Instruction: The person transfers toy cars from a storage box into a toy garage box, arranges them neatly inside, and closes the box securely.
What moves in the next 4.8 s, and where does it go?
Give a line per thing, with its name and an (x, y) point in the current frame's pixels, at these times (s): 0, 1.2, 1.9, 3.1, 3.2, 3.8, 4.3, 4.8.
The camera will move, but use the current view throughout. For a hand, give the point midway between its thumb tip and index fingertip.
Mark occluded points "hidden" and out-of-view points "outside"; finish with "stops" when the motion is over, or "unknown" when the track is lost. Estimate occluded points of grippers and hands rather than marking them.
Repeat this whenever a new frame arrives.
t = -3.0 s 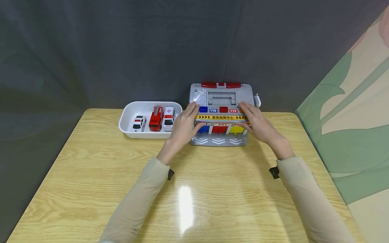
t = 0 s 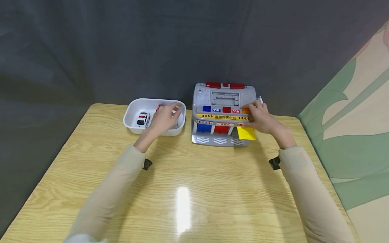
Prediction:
white toy ambulance: hidden (173, 115) (175, 115) (181, 115) stops
left hand: (186, 108) (173, 117) (179, 118) (184, 121) (184, 120) (183, 117) (179, 117) (180, 121)

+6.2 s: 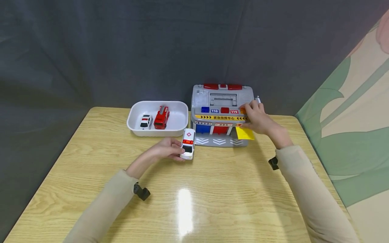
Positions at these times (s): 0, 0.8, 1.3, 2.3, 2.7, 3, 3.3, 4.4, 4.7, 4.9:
white toy ambulance: (188, 144) (193, 152) (200, 153) (217, 153) (224, 152) (230, 151) (235, 150) (240, 146) stops
left hand: (187, 149) (193, 158) (199, 159) (217, 159) (224, 159) (230, 158) (236, 157) (241, 150) (242, 147) (242, 146)

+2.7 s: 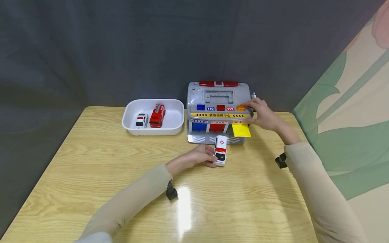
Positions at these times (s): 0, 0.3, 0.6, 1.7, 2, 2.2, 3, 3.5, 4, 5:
white toy ambulance: (221, 151) (226, 149) (232, 148) (237, 144) (237, 142) (236, 141) (235, 138) (233, 136) hidden hidden
left hand: (220, 157) (226, 156) (232, 155) (238, 148) (238, 145) (239, 144) (237, 142) (238, 139) stops

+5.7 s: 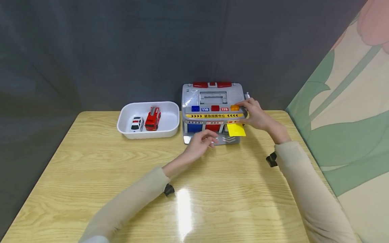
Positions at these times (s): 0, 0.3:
left hand: (219, 137) (200, 120)

